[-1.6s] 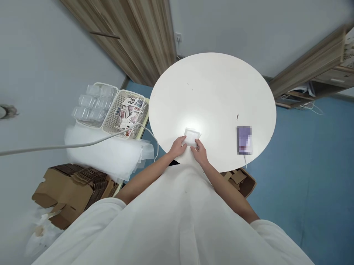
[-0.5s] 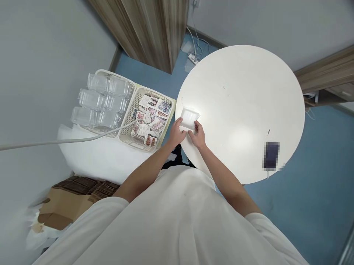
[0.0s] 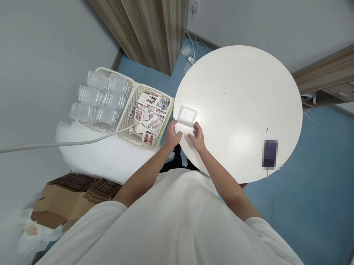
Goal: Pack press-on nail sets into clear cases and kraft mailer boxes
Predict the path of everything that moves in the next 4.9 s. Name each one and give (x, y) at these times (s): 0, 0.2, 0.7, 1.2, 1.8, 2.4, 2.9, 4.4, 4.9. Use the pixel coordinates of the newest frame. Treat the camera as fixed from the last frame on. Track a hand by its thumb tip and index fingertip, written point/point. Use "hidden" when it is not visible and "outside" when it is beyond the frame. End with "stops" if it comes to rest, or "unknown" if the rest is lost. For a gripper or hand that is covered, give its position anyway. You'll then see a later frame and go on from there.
kraft mailer box: (60, 206) (60, 206) (60, 206) (60, 206) (85, 202) (85, 203) (81, 201) (103, 199) (112, 190)
left hand: (179, 133)/(177, 120) (181, 136)/(177, 123) (182, 154)/(178, 145) (141, 187)/(138, 179) (116, 211)/(108, 208) (106, 212)/(112, 208) (97, 221)/(103, 215) (106, 230)/(101, 227) (100, 227)/(100, 220)
right hand: (189, 134)/(194, 123) (194, 139)/(198, 128) (200, 155)/(197, 147) (152, 186)/(149, 180) (108, 201)/(103, 196) (103, 206)/(101, 200) (121, 215)/(120, 205) (119, 199)/(107, 188) (133, 193)/(126, 180)

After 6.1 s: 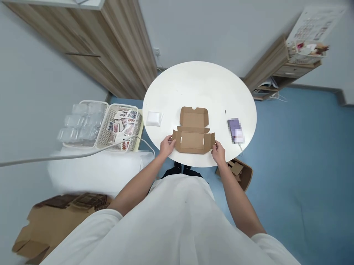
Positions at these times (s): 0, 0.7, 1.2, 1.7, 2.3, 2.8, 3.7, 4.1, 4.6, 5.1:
kraft mailer box: (194, 133) (194, 132) (196, 129) (198, 127) (195, 131) (193, 136) (191, 138) (190, 137) (189, 139) (193, 138)
left hand: (175, 141)/(173, 136) (186, 155)/(188, 146) (187, 148)/(190, 142) (191, 145)/(191, 126) (189, 148)/(191, 131) (174, 149)/(167, 133) (179, 147)/(177, 141) (179, 144)/(177, 140) (175, 146)/(176, 142) (183, 149)/(180, 135)
right hand: (215, 146)/(214, 141) (217, 142)/(224, 136) (211, 122)/(209, 123) (211, 124)/(211, 128) (199, 144)/(204, 128) (197, 153)/(199, 135) (193, 155)/(195, 136) (192, 157)/(195, 137) (189, 160)/(194, 138) (193, 157)/(198, 137)

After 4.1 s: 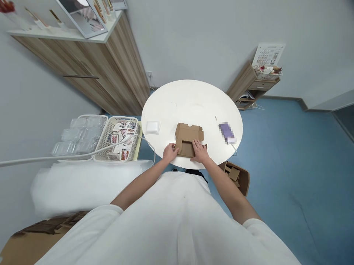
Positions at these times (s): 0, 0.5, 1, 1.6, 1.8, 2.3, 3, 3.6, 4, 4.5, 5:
kraft mailer box: (188, 141) (187, 143) (190, 142) (194, 138) (195, 136) (195, 134) (196, 133) (196, 132) (198, 131) stops
left hand: (178, 149)/(176, 146) (174, 152)/(174, 148) (183, 153)/(178, 140) (186, 157)/(186, 137) (189, 155)/(187, 136) (192, 153)/(187, 134) (194, 152)/(187, 133) (191, 146)/(185, 140) (190, 147)/(188, 138) (167, 140)/(162, 136) (149, 131)/(147, 128)
right hand: (191, 161)/(192, 141) (189, 163)/(191, 142) (192, 160)/(195, 141) (199, 153)/(204, 137) (212, 144)/(215, 140) (208, 138)/(206, 138) (207, 140)/(206, 139) (208, 143)/(207, 140) (208, 145)/(207, 139) (187, 143)/(188, 135) (156, 131)/(161, 126)

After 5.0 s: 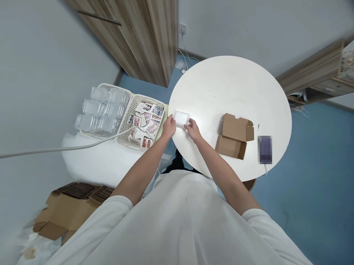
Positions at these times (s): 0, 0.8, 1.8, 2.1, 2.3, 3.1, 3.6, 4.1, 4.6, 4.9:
white foam-wrapped nail case: (181, 119) (196, 127) (228, 144) stops
kraft mailer box: (234, 138) (234, 138) (234, 138) (234, 138) (234, 138) (234, 138) (235, 136) (239, 141) (241, 144) (241, 147)
left hand: (175, 121)/(173, 116) (190, 128)/(189, 126) (224, 152)/(223, 143) (223, 153)/(223, 144) (223, 154)/(224, 150) (221, 131)/(216, 129) (224, 123)/(222, 129) (225, 131)/(224, 129) (227, 134)/(225, 134) (233, 140)/(228, 139)
right hand: (184, 126)/(189, 119) (203, 132)/(204, 125) (233, 153)/(231, 146) (231, 152)/(229, 145) (230, 152)/(228, 147) (255, 139)/(250, 138) (261, 129)/(244, 130) (262, 140)/(247, 134) (265, 144)/(250, 139) (262, 146)/(251, 143)

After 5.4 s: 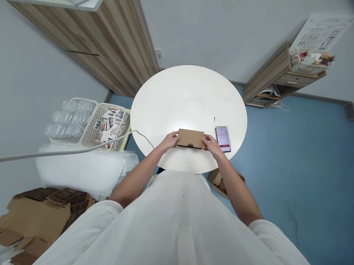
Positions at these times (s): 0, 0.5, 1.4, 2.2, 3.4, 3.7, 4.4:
kraft mailer box: (191, 138) (190, 141) (189, 141) (179, 136) (178, 137) (178, 137) (181, 149)
left hand: (180, 136)/(180, 133) (178, 144)/(174, 137) (175, 155)/(178, 139) (167, 133)/(168, 130) (167, 134)/(169, 132) unknown
right hand: (203, 138)/(203, 135) (201, 145)/(204, 140) (196, 157)/(201, 144) (191, 132)/(192, 141) (190, 135)/(190, 136) (189, 137)/(189, 137) (190, 159)/(197, 151)

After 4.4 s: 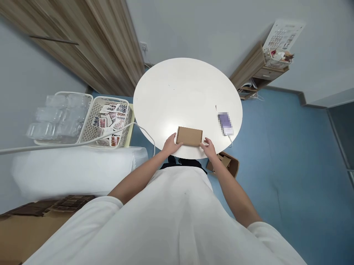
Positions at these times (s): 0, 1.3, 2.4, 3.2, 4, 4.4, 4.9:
kraft mailer box: (189, 137) (253, 169) hidden hidden hidden hidden hidden
press-on nail set card: hidden hidden hidden hidden (115, 125) (111, 120) (110, 144)
left hand: (181, 143)/(176, 133) (247, 171)/(246, 157) (183, 146)/(180, 140) (117, 150)/(114, 145) (119, 135)/(116, 125) (109, 129)/(107, 124) (102, 145)/(105, 140)
right hand: (201, 144)/(205, 137) (256, 177)/(261, 177) (203, 152)/(200, 148) (126, 130)/(127, 129) (113, 126)/(115, 123) (113, 123)/(116, 121) (116, 143)/(120, 136)

